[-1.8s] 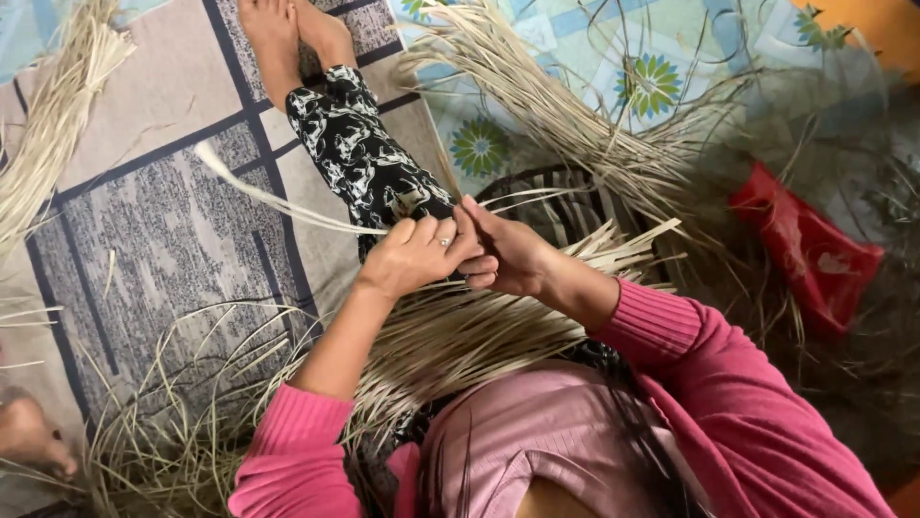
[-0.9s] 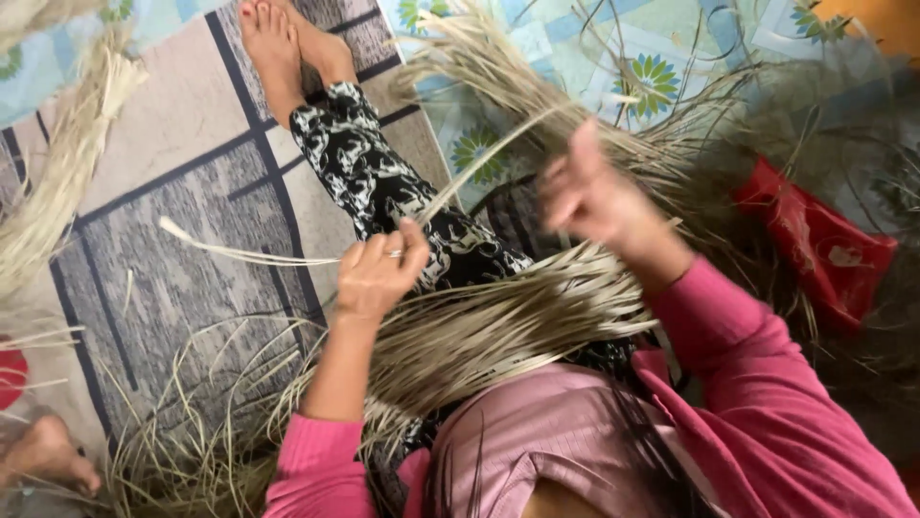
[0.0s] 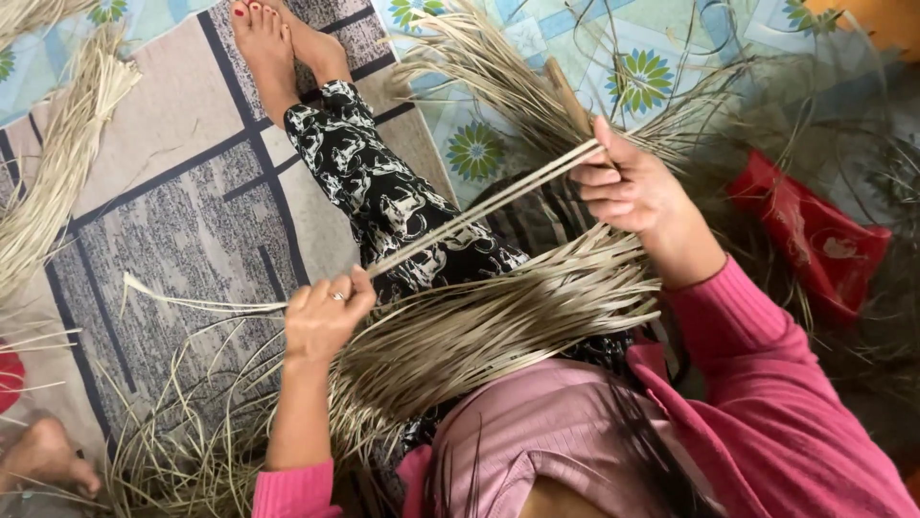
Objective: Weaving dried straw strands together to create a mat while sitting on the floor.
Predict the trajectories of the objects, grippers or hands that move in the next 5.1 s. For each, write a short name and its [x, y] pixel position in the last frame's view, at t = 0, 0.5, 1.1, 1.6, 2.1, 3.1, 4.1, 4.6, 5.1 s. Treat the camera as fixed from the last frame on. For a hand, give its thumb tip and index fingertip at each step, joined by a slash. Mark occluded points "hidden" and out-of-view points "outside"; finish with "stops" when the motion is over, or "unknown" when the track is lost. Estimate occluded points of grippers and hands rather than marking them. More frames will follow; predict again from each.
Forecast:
flat bamboo scraper stick: [584, 124] [437, 224] [489, 155] [418, 208] [412, 245] [560, 130] [565, 108] [431, 221] [426, 238]
pair of dried straw strands: [359, 278] [426, 240] [375, 285] [404, 264] [417, 275] [389, 230] [359, 275] [424, 258] [426, 271]
left hand: [355, 270]/[357, 269] [430, 231]/[440, 247] [373, 279]/[387, 291] [388, 263]/[377, 237] [431, 275]/[432, 279] [391, 234]/[399, 240] [363, 270]/[365, 276] [427, 237]/[434, 237] [426, 255]/[426, 258]
right hand: [598, 106]/[599, 152] [457, 235]/[456, 259] [500, 150]/[510, 201] [429, 222]/[440, 254] [430, 249]/[448, 284] [566, 113]/[550, 164] [572, 109]/[576, 152] [449, 214]/[439, 267] [433, 236]/[445, 269]

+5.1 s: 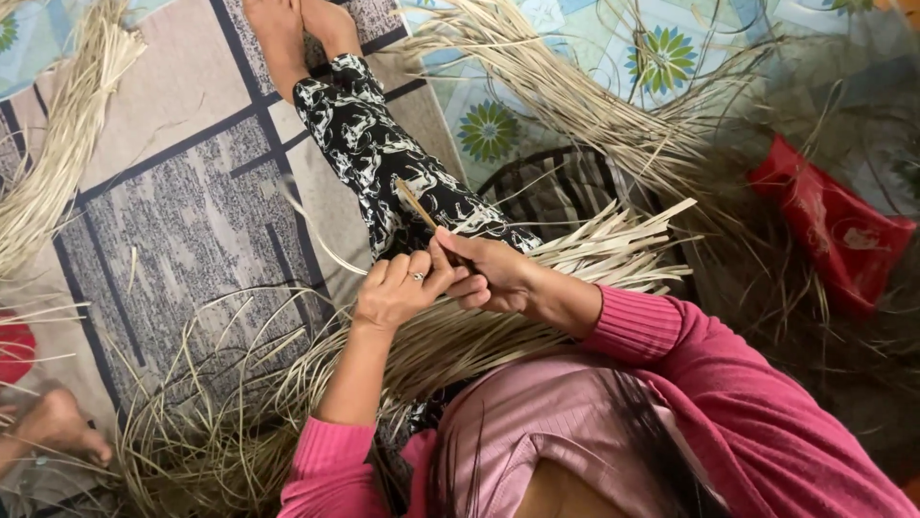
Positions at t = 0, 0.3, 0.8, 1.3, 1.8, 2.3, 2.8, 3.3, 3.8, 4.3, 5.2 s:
flat bamboo scraper stick: [433, 224] [456, 201] [624, 92] [443, 199] [621, 83] [446, 225] [416, 190] [502, 104] [435, 170] [454, 172] [556, 84]
pair of dried straw strands: [431, 259] [440, 251] [425, 237] [443, 238] [391, 248] [426, 203] [430, 232] [349, 294] [433, 226] [438, 229] [411, 197]
left hand: [432, 243]/[432, 245] [422, 249]/[421, 257] [419, 238]/[417, 235] [441, 221]/[444, 225] [371, 249]/[366, 261] [426, 204]/[428, 223] [424, 244]/[435, 260] [347, 294]/[363, 301] [433, 233]/[424, 205] [440, 233]/[439, 243] [409, 198]/[412, 204]
right hand: [440, 223]/[451, 256] [471, 206]/[490, 235] [630, 93]/[597, 147] [453, 199]/[464, 237] [631, 51]/[632, 93] [458, 236]/[454, 255] [432, 213]/[443, 252] [514, 105]/[530, 158] [445, 198]/[448, 223] [469, 188]/[483, 225] [566, 38]/[557, 92]

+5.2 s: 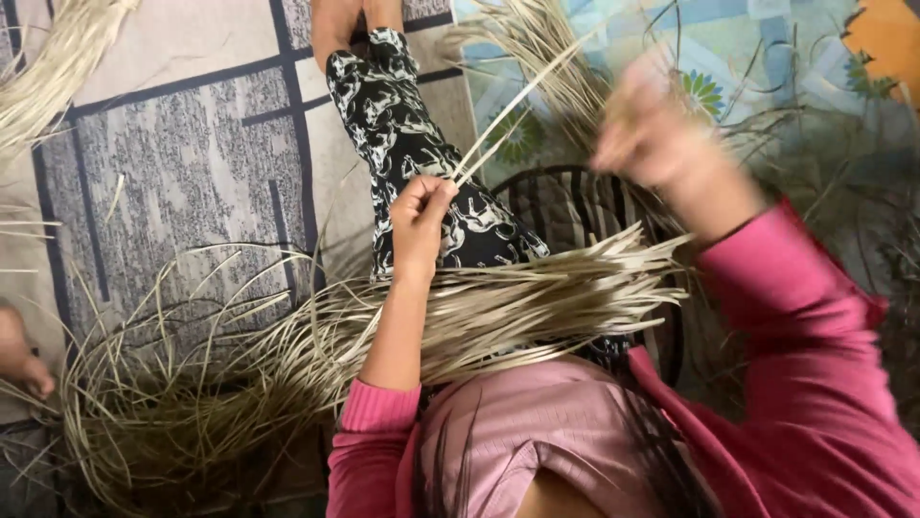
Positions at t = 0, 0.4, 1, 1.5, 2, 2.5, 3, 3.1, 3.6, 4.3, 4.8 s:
flat bamboo scraper stick: [624, 101] [538, 131] [586, 111] [493, 175] [506, 156] [569, 136] [601, 117] [623, 111] [572, 147] [503, 170] [493, 188]
pair of dried straw strands: [451, 184] [458, 188] [457, 191] [481, 195] [488, 205] [461, 208] [443, 206] [435, 206] [443, 180] [469, 193] [453, 191]
left hand: [449, 184]/[451, 191] [458, 187]/[458, 194] [454, 190]/[455, 200] [477, 194]/[481, 203] [486, 206]/[493, 218] [456, 209]/[461, 218] [438, 207]/[444, 214] [427, 205]/[433, 212] [444, 174]/[454, 184] [472, 195]/[474, 188] [451, 184]/[457, 203]
right hand: [644, 57]/[623, 108] [524, 139]/[515, 156] [559, 130]/[567, 147] [504, 183]/[496, 209] [514, 172]/[521, 206] [579, 144]/[579, 182] [617, 126]/[611, 169] [641, 110]/[635, 157] [558, 174]/[538, 151] [503, 169]/[507, 206] [491, 202]/[491, 216]

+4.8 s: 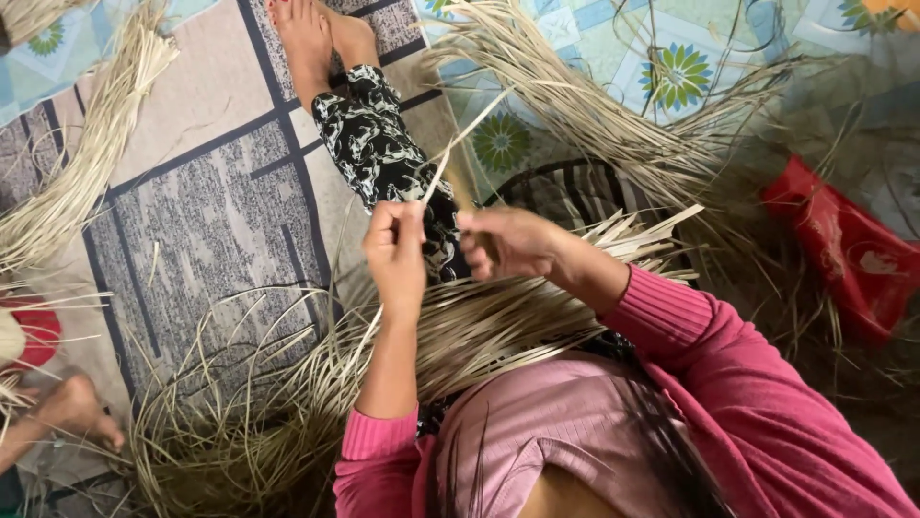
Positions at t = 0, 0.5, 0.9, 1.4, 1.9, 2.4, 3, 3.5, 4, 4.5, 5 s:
flat bamboo scraper stick: [463, 201] [445, 208] [485, 179] [490, 195] [487, 173] [492, 167] [498, 151] [463, 177] [469, 185] [521, 146] outside
pair of dried straw strands: [418, 211] [448, 234] [453, 243] [405, 236] [399, 253] [416, 246] [408, 247] [461, 218] [483, 218] [446, 241] [437, 192]
left hand: [416, 205]/[424, 221] [452, 238]/[454, 230] [443, 250]/[445, 241] [398, 229]/[408, 243] [394, 247]/[404, 257] [414, 250]/[424, 258] [402, 221]/[391, 210] [472, 220]/[471, 232] [476, 233]/[481, 244] [440, 245]/[452, 254] [437, 194]/[449, 203]
right hand: [463, 215]/[467, 228] [456, 212]/[480, 236] [495, 178]/[507, 209] [479, 217]/[484, 217] [498, 205]/[509, 211] [502, 175]/[518, 209] [500, 165]/[518, 190] [475, 211]/[478, 217] [484, 214]/[487, 231] [537, 166]/[542, 180] [619, 48]/[616, 50]

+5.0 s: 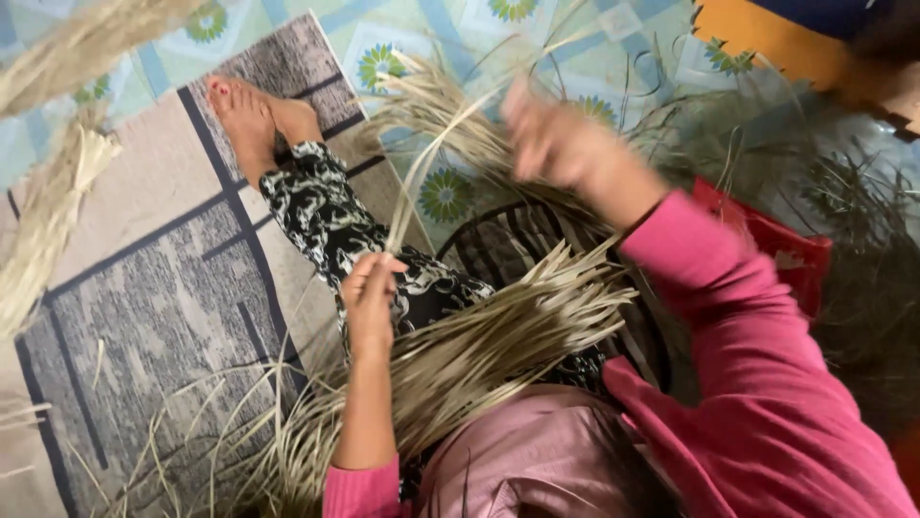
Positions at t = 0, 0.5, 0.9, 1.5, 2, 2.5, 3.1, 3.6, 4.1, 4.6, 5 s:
flat bamboo scraper stick: [520, 89] [423, 223] [423, 239] [419, 231] [410, 224] [422, 222] [414, 254] [591, 86] [438, 229] [444, 246] [467, 223]
pair of dried straw strands: [387, 258] [422, 251] [413, 252] [423, 251] [422, 258] [430, 259] [402, 303] [331, 291] [439, 247] [442, 261] [443, 272]
left hand: [387, 259]/[399, 266] [420, 253]/[432, 273] [415, 255]/[423, 268] [422, 254]/[431, 265] [424, 263]/[433, 263] [429, 256]/[433, 270] [403, 303]/[405, 314] [332, 293]/[337, 291] [434, 242]/[434, 244] [435, 260]/[441, 255] [424, 283]/[430, 272]
right hand: [524, 129]/[522, 131] [427, 237]/[424, 257] [432, 264]/[434, 268] [433, 266]/[444, 265] [424, 251]/[437, 265] [438, 253]/[446, 271] [432, 253]/[440, 280] [614, 94]/[612, 134] [449, 219]/[448, 268] [451, 242]/[459, 265] [486, 218]/[500, 243]

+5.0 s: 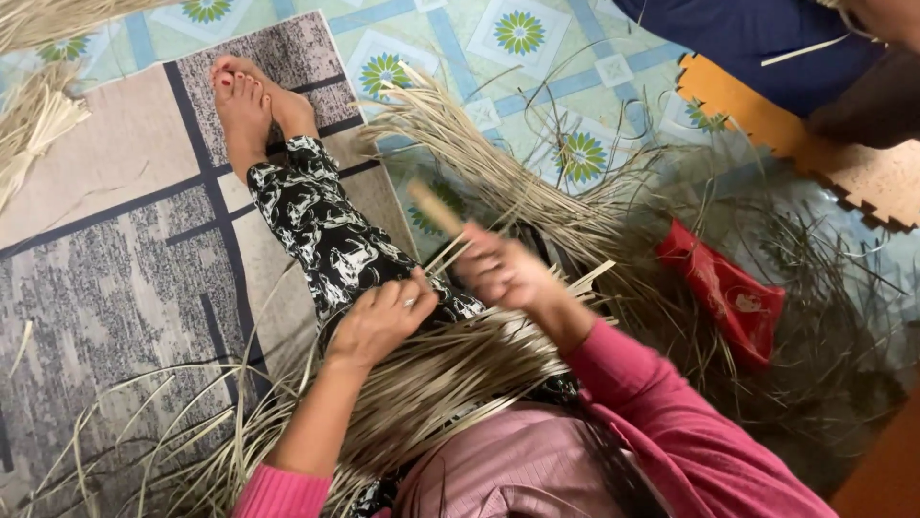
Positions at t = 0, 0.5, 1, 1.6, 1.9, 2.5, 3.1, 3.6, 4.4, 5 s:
flat bamboo scraper stick: [453, 226] [443, 263] [420, 259] [483, 202] [414, 251] [397, 260] [488, 194] [390, 229] [375, 269] [533, 159]
pair of dried straw strands: [427, 273] [427, 256] [423, 283] [391, 276] [415, 271] [419, 292] [370, 315] [308, 307] [394, 310] [320, 303]
left hand: [407, 284]/[414, 273] [420, 261]/[415, 258] [414, 285]/[423, 277] [390, 280]/[394, 289] [419, 270]/[424, 282] [415, 304]/[428, 298] [362, 320]/[375, 334] [265, 300]/[237, 284] [391, 316]/[395, 326] [317, 306]/[323, 315]
right hand: [472, 223]/[485, 248] [463, 236]/[448, 277] [441, 257]/[456, 288] [501, 193]/[489, 231] [432, 263]/[428, 285] [412, 276]/[422, 308] [507, 191]/[518, 224] [408, 252]/[420, 277] [404, 279]/[427, 311] [560, 163]/[562, 197]

